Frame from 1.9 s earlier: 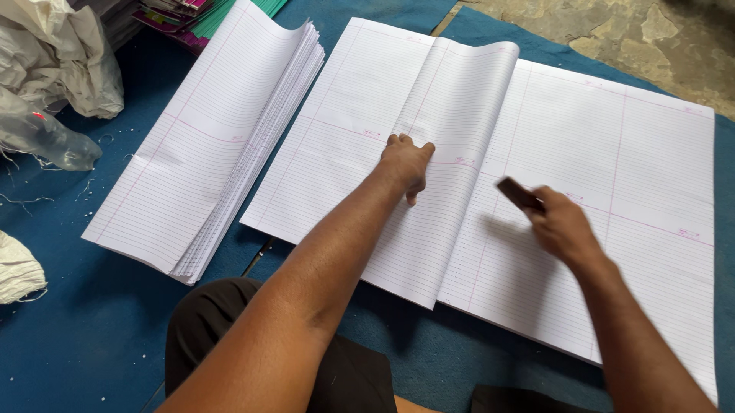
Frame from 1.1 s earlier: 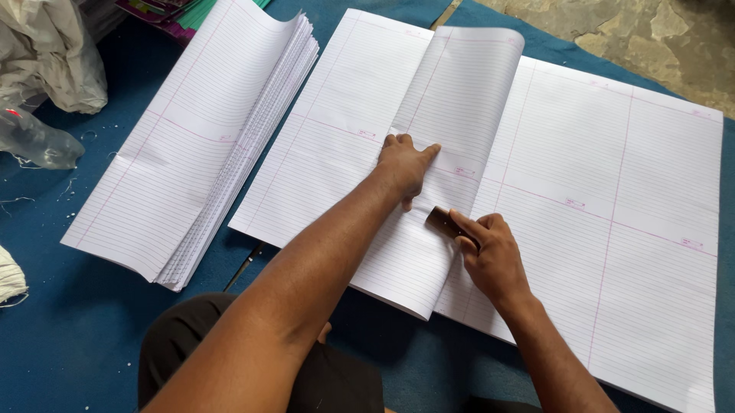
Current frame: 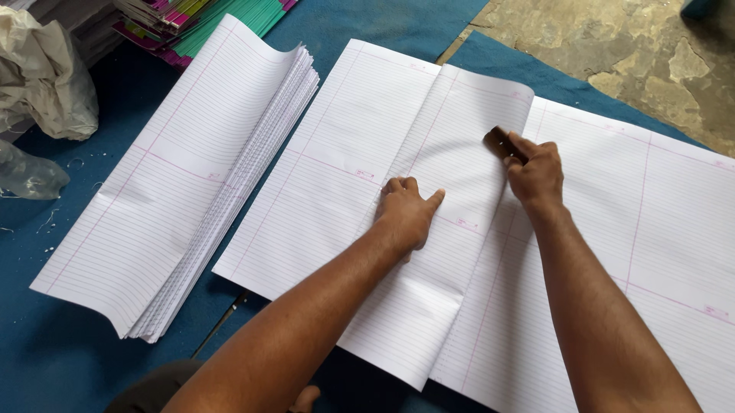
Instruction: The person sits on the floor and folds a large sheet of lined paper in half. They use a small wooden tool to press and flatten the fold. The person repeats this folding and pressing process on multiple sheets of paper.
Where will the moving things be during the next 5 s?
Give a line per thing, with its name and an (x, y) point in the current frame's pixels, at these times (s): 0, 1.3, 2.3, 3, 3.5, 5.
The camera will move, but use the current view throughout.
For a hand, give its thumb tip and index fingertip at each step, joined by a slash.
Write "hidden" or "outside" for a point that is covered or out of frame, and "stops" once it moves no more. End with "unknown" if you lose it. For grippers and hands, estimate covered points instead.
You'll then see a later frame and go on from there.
small wooden folding tool: (506, 148) (520, 124) (464, 263) (434, 383) (448, 358) hidden
bunch of lined paper sheets: (439, 218) (434, 217) (442, 221) (440, 226) (441, 215) (424, 219)
left hand: (396, 249)/(441, 191) (397, 248)/(441, 192) (402, 258)/(433, 192) (398, 247)/(426, 196) (409, 238)/(419, 229) (455, 257)/(457, 219)
right hand: (508, 161)/(513, 136) (520, 137)/(527, 113) (474, 274)/(466, 248) (445, 394)/(423, 368) (460, 378)/(443, 347) outside

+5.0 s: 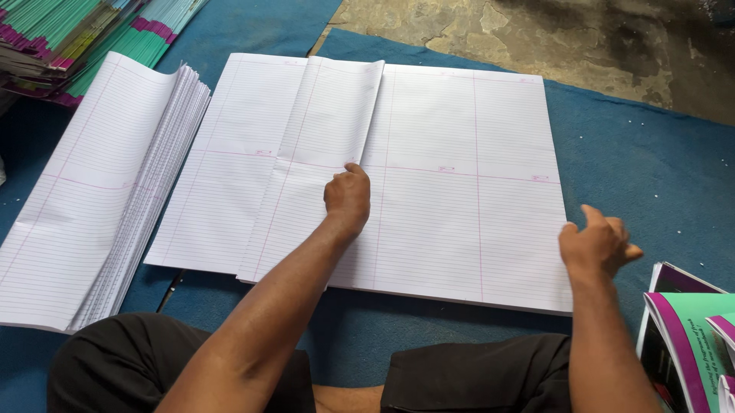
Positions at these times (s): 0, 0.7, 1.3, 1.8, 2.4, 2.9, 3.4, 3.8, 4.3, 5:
bunch of lined paper sheets: (319, 170) (401, 150) (425, 169) (407, 180) (355, 155) (232, 126) (91, 148) (74, 184) (89, 192) (99, 191)
left hand: (352, 193)/(345, 164) (412, 143)/(403, 130) (389, 155)/(398, 155) (379, 198)/(361, 182) (322, 156)/(318, 126) (183, 119)/(178, 79) (40, 160)/(22, 117) (21, 202)/(9, 164) (42, 213)/(25, 187) (46, 205)/(32, 202)
right hand: (571, 230)/(586, 213) (490, 215)/(498, 207) (481, 202)/(470, 214) (440, 227)/(448, 217) (367, 200)/(375, 194) (229, 171)/(246, 159) (80, 206)/(111, 188) (54, 248)/(89, 227) (69, 260)/(124, 237) (90, 245)/(150, 207)

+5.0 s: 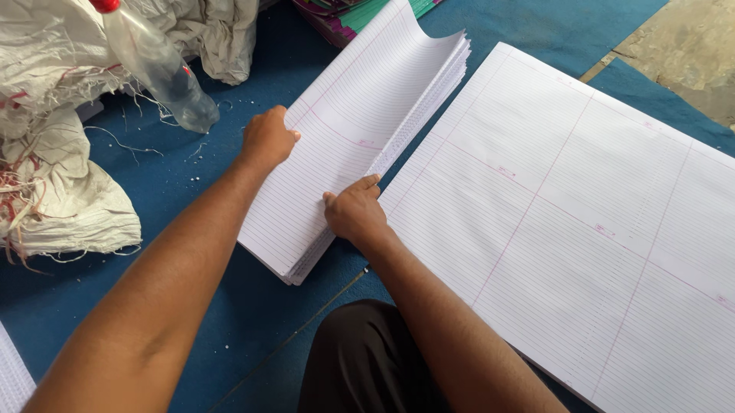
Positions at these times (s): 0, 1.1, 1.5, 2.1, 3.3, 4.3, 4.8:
left hand: (297, 134)/(285, 124) (498, 228)/(499, 204) (540, 302)/(538, 279) (638, 379)/(646, 367) outside outside outside
right hand: (325, 193)/(381, 179) (479, 258)/(491, 239) (581, 335)/(588, 311) outside outside outside outside

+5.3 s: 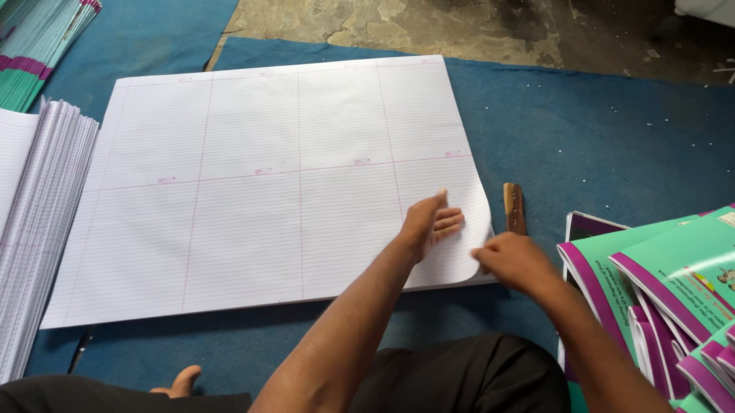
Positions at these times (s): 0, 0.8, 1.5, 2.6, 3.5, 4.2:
left hand: (442, 191)/(447, 201) (400, 137)/(414, 149) (415, 132)/(417, 138) (448, 150)/(424, 137) (455, 151)/(449, 147) (453, 152)/(451, 160)
right hand: (474, 253)/(485, 272) (472, 275)/(491, 284) (473, 277)/(495, 288) stops

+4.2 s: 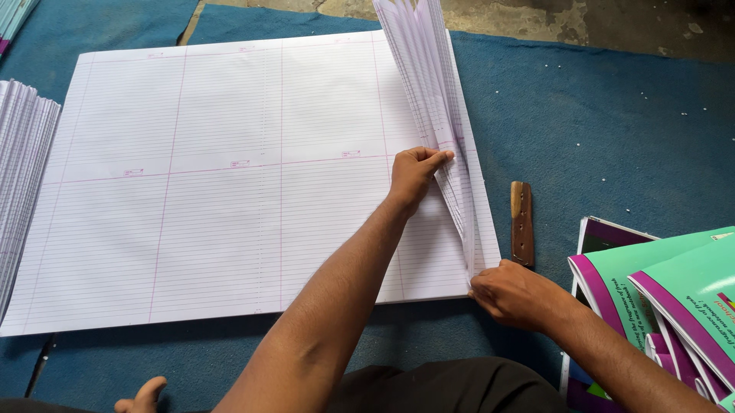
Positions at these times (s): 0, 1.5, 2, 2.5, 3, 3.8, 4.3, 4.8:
left hand: (450, 153)/(448, 162) (458, 152)/(447, 146) (451, 155)/(445, 148) (451, 156)/(447, 158) (445, 151)/(452, 147) (444, 156)/(442, 162) (437, 147)/(436, 159) (437, 141)/(426, 120)
right hand: (470, 295)/(491, 306) (471, 295)/(493, 307) (470, 295)/(491, 308) (471, 297)/(492, 309) (470, 296)/(492, 308) (468, 295)/(491, 308) (472, 196)/(488, 223) (481, 181)/(478, 193)

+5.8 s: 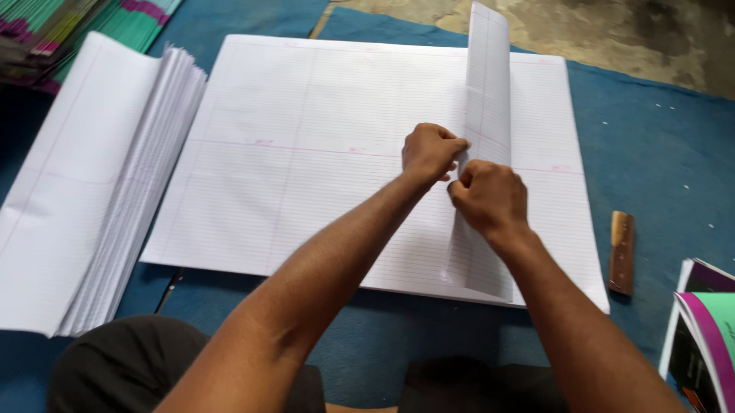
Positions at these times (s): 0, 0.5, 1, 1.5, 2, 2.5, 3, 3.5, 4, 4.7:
bunch of lined paper sheets: (385, 155) (392, 151) (337, 151) (286, 146) (275, 144) (270, 143) (268, 144) (272, 143) (274, 139) (273, 146)
left hand: (465, 143)/(457, 149) (345, 149)/(342, 153) (261, 153)/(257, 150) (194, 146)/(184, 144) (184, 147)/(178, 150) (180, 147)/(172, 153) (171, 149)/(172, 156) (229, 164)/(228, 144) (313, 201)/(307, 150) (316, 205)/(308, 158)
right hand: (457, 186)/(463, 195) (389, 192)/(407, 166) (369, 188)/(402, 146) (335, 183)/(367, 140) (339, 155)/(362, 131) (340, 155)/(365, 129) (333, 161)/(358, 130) (333, 164)/(355, 137) (336, 161)/(358, 135) (454, 195)/(462, 176)

